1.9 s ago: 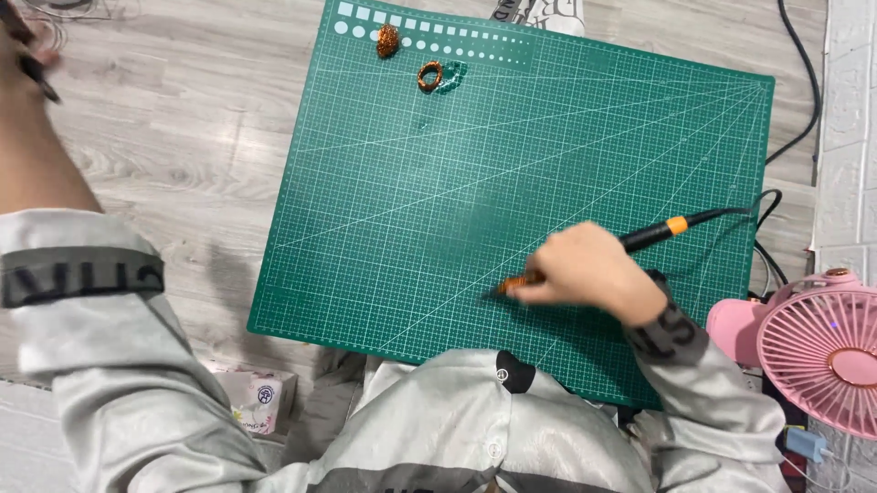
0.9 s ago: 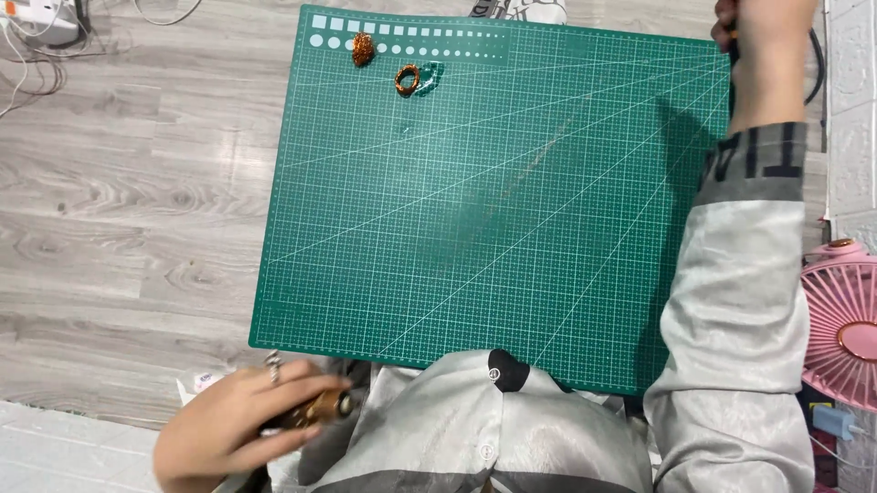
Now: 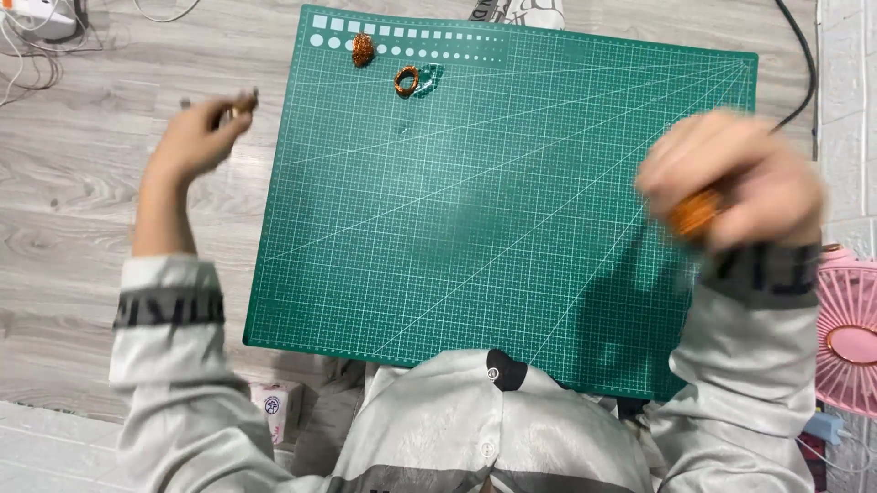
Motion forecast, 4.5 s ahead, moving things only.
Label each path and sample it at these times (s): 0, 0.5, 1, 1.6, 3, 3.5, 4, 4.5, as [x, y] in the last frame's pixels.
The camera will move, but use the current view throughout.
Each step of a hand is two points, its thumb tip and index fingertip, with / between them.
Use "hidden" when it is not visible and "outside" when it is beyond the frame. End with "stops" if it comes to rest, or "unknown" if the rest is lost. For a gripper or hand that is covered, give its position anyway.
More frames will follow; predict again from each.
black and orange soldering iron wrapped in copper wire: [702, 214] [522, 258] [654, 96] [729, 67] [631, 160] [703, 53] [784, 122] [805, 146]
dark motor armature with copper end: [223, 111] [192, 112] [101, 116] [326, 346] [61, 47] [323, 335] [364, 258] [390, 298]
right hand: [715, 225]/[689, 243] [464, 303]/[507, 291] [595, 44]/[622, 80] outside/[756, 20] [530, 154]/[581, 179] [705, 2]/[693, 54] [867, 31]/[838, 74] [853, 66]/[828, 85]

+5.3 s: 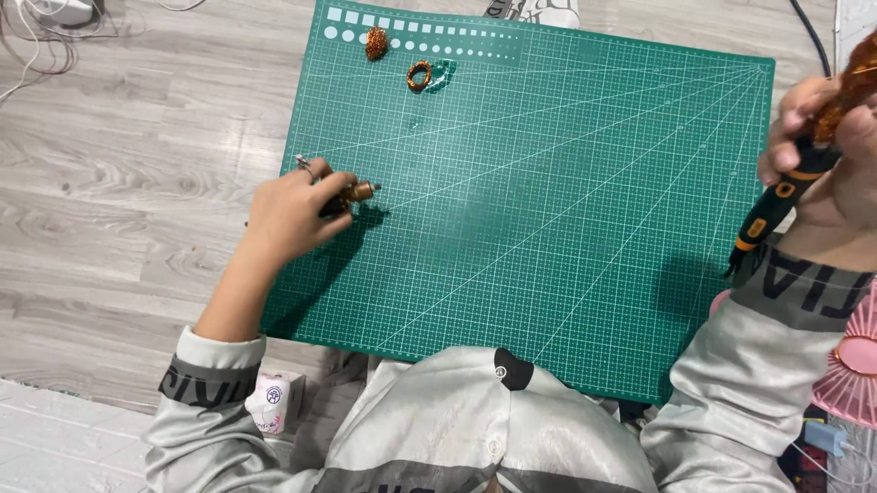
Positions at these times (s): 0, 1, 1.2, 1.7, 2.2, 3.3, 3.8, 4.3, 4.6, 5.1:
black and orange soldering iron wrapped in copper wire: [817, 148] [784, 136] [809, 137] [824, 135] [846, 142] [684, 181] [673, 178] [671, 177] [669, 172] [670, 167]
dark motor armature with copper end: [329, 203] [301, 46] [339, 95] [401, 167] [413, 175] [416, 187] stops
left hand: [344, 210]/[347, 179] [317, 61]/[316, 25] [358, 106]/[364, 76] [403, 198]/[434, 167] [413, 226]/[445, 177] [687, 213]/[674, 109] [657, 185]/[645, 140] [657, 182]/[631, 131] [653, 181]/[626, 129] [641, 173]/[613, 121]
right hand: [853, 114]/[811, 107] [772, 113]/[778, 99] [839, 94]/[806, 91] outside/[815, 96] outside/[848, 105] [700, 187]/[651, 175] [665, 192]/[638, 176] [655, 186]/[633, 179] [648, 183]/[634, 180] [635, 172]/[641, 170]

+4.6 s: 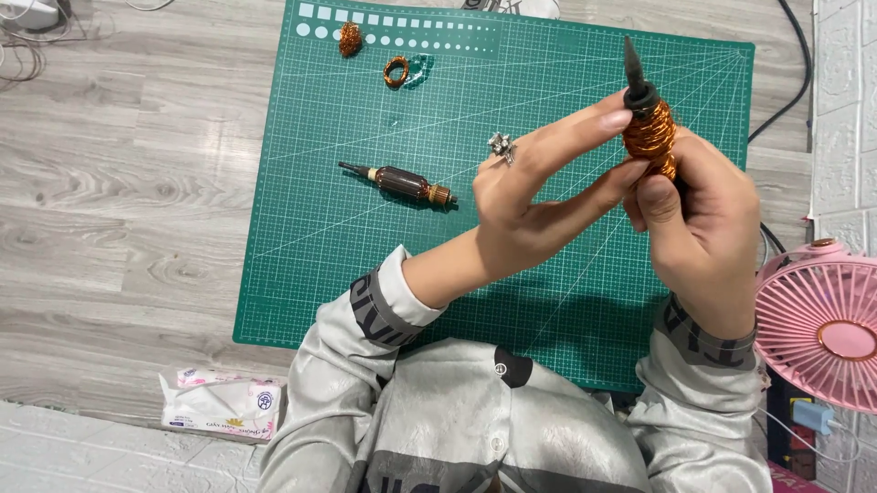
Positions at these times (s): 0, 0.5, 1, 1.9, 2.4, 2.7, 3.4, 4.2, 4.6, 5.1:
black and orange soldering iron wrapped in copper wire: [658, 164] [658, 159] [663, 155] [658, 153] [654, 151] [682, 136] [706, 165] [670, 136] [620, 221] [676, 136]
left hand: [642, 173]/[615, 120] [630, 165]/[601, 113] [596, 146]/[601, 90] [588, 132]/[616, 80] [570, 128]/[606, 81] [617, 140]/[616, 64] [628, 135]/[609, 166] [603, 160]/[573, 162] [572, 173]/[564, 156] [586, 163]/[571, 157]
right hand: [637, 175]/[623, 173] [624, 165]/[629, 162] [624, 146]/[650, 133] [628, 143]/[658, 124] [633, 139]/[657, 124] [646, 111]/[686, 98] [683, 169]/[684, 130] [631, 135]/[650, 92] [583, 233]/[572, 208] [638, 125]/[649, 92]

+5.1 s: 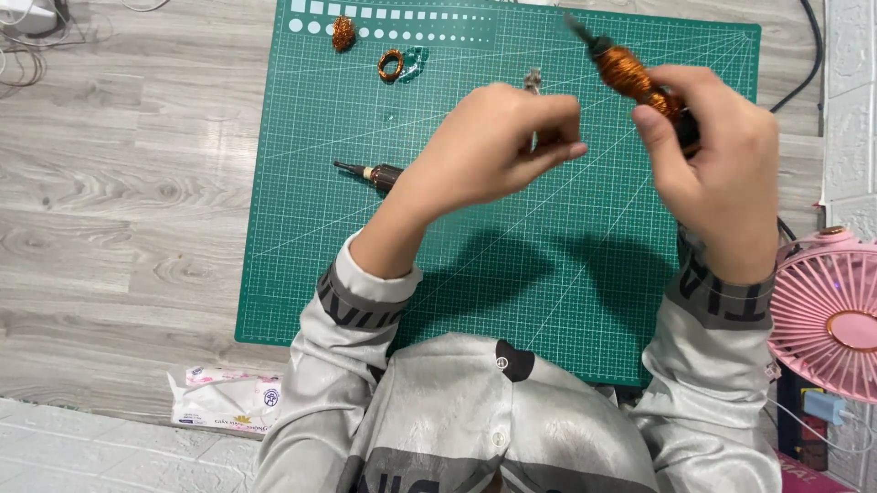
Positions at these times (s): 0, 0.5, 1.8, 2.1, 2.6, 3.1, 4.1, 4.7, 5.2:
black and orange soldering iron wrapped in copper wire: [677, 120] [646, 175] [625, 127] [645, 122] [671, 142] [660, 215] [718, 138] [659, 211] [650, 203]
left hand: [580, 154]/[563, 148] [559, 147]/[547, 134] [599, 122]/[612, 73] [610, 123]/[622, 71] [597, 159]/[626, 97] [541, 189]/[507, 204] [617, 126]/[630, 166] [559, 206]/[571, 194] [558, 186]/[556, 165]
right hand: [636, 111]/[646, 75] [598, 188]/[592, 141] [625, 123]/[611, 108] [618, 118]/[621, 93] [620, 143]/[656, 111] [615, 241]/[621, 207] [669, 116]/[701, 98] [617, 229]/[619, 200] [583, 205]/[597, 192]

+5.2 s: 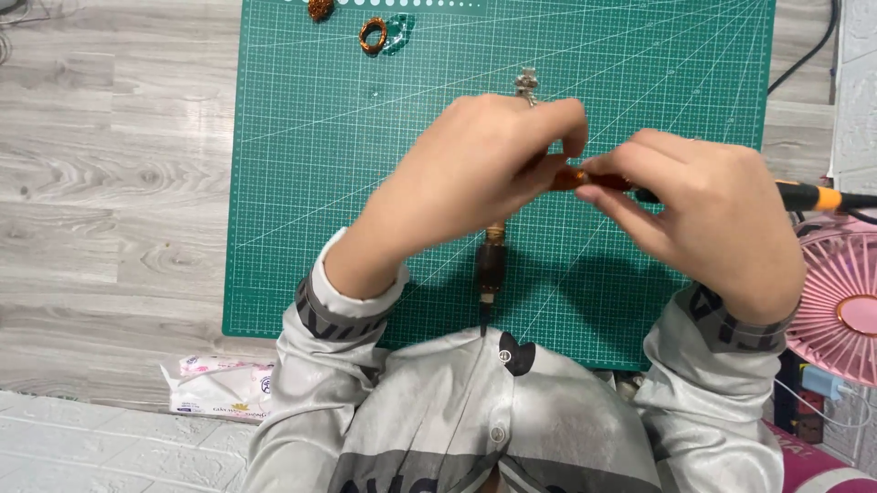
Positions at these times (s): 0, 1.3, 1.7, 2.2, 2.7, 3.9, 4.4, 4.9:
black and orange soldering iron wrapped in copper wire: [665, 189] [734, 112] [704, 161] [675, 194] [680, 195] [765, 108] [723, 142] [689, 172]
left hand: [562, 172]/[560, 150] [624, 115]/[625, 119] [576, 166]/[581, 150] [551, 208]/[544, 181] [564, 168]/[544, 146] [626, 98]/[627, 99] [612, 103]/[608, 103] [581, 137]/[570, 126]
right hand: [589, 191]/[605, 176] [684, 101]/[706, 80] [650, 175]/[658, 144] [630, 227]/[626, 197] [616, 195]/[625, 184] [710, 97]/[737, 68] [669, 152]/[678, 119] [634, 190]/[633, 164]

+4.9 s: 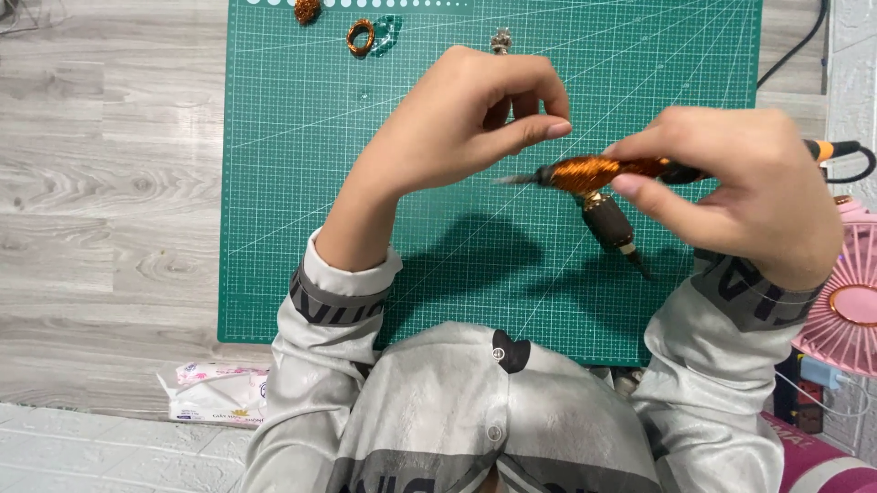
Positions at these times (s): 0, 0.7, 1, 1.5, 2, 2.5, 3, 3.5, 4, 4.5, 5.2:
black and orange soldering iron wrapped in copper wire: [677, 167] [691, 141] [764, 80] [729, 186] [701, 158] [815, 89] [790, 170] [665, 120] [625, 63] stops
left hand: [565, 134]/[553, 123] [577, 133]/[588, 117] [616, 125]/[622, 69] [606, 153]/[576, 149] [585, 155]/[547, 147] [627, 119]/[635, 129] [566, 47]/[570, 63] [579, 55]/[572, 52] [529, 149]/[515, 152] [522, 149]/[521, 144] [504, 149]/[493, 150]
right hand: [622, 186]/[621, 160] [618, 126]/[624, 105] [705, 57]/[738, 32] [679, 208]/[685, 164] [640, 154]/[647, 132] [766, 69]/[797, 40] [732, 194]/[721, 154] [600, 115]/[606, 97] [578, 62]/[583, 44] [583, 73]/[591, 39] [511, 146]/[511, 129]

